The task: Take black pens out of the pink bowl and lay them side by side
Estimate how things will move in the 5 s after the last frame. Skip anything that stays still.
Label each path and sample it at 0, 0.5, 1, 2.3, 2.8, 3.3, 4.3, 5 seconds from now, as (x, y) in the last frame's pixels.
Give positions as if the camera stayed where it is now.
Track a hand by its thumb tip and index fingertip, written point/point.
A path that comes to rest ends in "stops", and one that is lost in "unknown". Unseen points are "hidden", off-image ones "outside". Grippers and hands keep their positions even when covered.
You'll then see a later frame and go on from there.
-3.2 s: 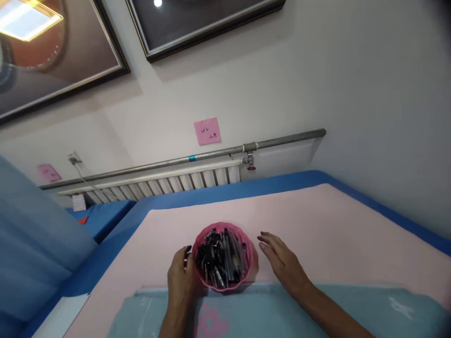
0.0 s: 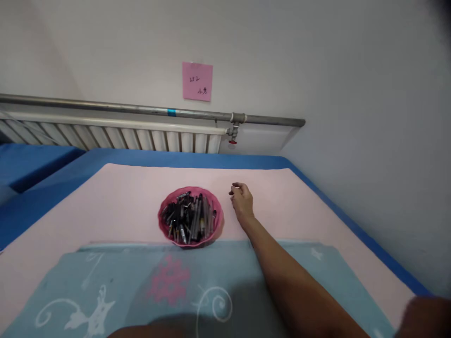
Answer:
black pen with clear barrel: hidden hidden hidden hidden hidden hidden (193, 193) (177, 200)
thin black ink refill: hidden hidden hidden hidden hidden hidden (160, 185) (148, 179)

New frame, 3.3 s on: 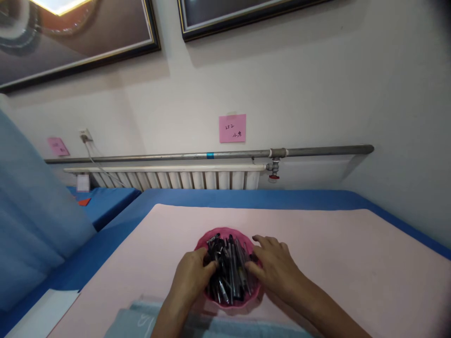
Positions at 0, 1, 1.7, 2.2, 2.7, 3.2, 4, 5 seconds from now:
black pen with clear barrel: hidden (242, 251) (225, 259) (228, 258) (248, 235) (252, 235) (254, 238) (256, 241)
thin black ink refill: hidden (205, 238) (196, 233) (208, 235) hidden hidden hidden hidden
left hand: (212, 260)/(212, 265) (212, 246)/(210, 257) (207, 233)/(202, 237) (217, 242)/(219, 244) (211, 245)/(211, 250) (205, 271)/(211, 269) (221, 255)/(218, 253) (229, 252)/(226, 251)
right hand: (249, 260)/(248, 256) (245, 252)/(243, 259) (235, 273)/(238, 282) (234, 268)/(235, 276) (245, 241)/(244, 242) (248, 243)/(248, 242) stops

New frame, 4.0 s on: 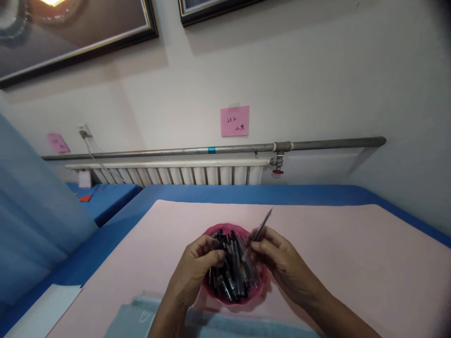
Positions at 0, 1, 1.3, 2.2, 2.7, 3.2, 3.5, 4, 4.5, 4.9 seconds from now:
left hand: (224, 253)/(221, 250) (232, 250)/(229, 248) (234, 248)/(231, 248) (230, 237)/(238, 247) (233, 242)/(239, 249) unknown

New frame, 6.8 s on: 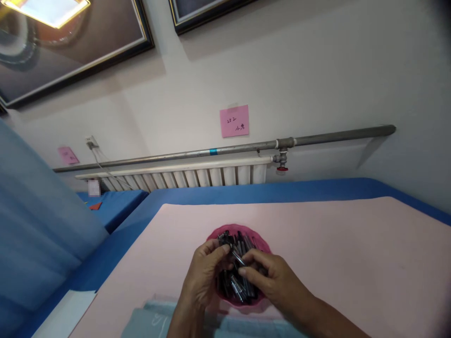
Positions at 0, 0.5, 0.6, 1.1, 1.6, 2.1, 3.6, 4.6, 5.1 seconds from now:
black pen with clear barrel: (241, 262) (251, 241) (256, 240) (258, 240) (258, 241) (246, 258) (246, 261) (242, 254) (244, 257)
left hand: (232, 244)/(227, 247) (207, 234)/(207, 238) (206, 239)/(206, 242) (213, 260)/(217, 256) (218, 252)/(223, 249) (215, 241)/(217, 236) (217, 235)/(214, 238) (225, 235)/(226, 238) (225, 235)/(226, 237)
right hand: (241, 269)/(242, 273) (251, 244)/(249, 249) (254, 241)/(252, 248) (254, 238)/(253, 246) (254, 240)/(252, 247) (246, 262)/(234, 256) (244, 266)/(236, 258) (243, 257)/(236, 262) (243, 259)/(237, 264)

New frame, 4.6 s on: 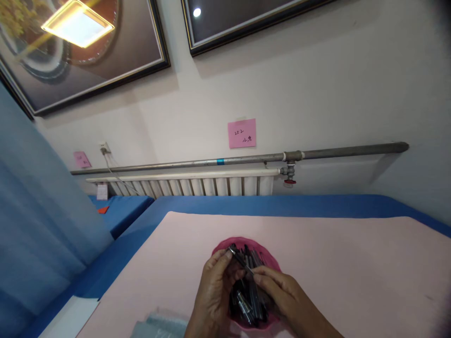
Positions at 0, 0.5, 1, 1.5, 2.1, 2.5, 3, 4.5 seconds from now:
black pen with clear barrel: (250, 270) (252, 274) (251, 276) (252, 276) (252, 278) (254, 279) (259, 283) (250, 282)
right hand: (251, 274)/(243, 279) (252, 276)/(245, 281) (251, 278)/(242, 280) (253, 276)/(247, 285) (253, 275)/(247, 286) (252, 275)/(255, 287) (253, 274)/(258, 288) (249, 280)/(250, 284)

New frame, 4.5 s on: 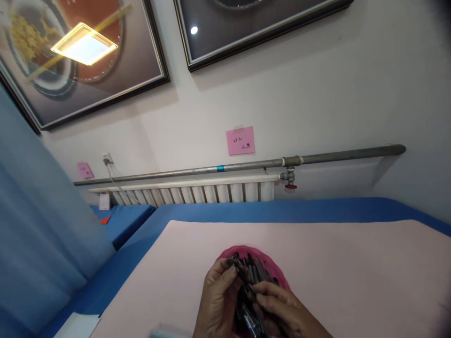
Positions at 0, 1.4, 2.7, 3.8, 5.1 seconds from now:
black pen with clear barrel: (254, 293) (267, 260) (281, 258) (280, 257) (282, 254)
left hand: (238, 267)/(233, 264) (223, 255)/(224, 258) (233, 269)/(234, 261) (233, 274)/(239, 269) (239, 285)/(244, 284)
right hand: (253, 291)/(254, 295) (267, 268)/(265, 267) (279, 256)/(277, 256) (279, 256)/(277, 256) (282, 251)/(277, 251)

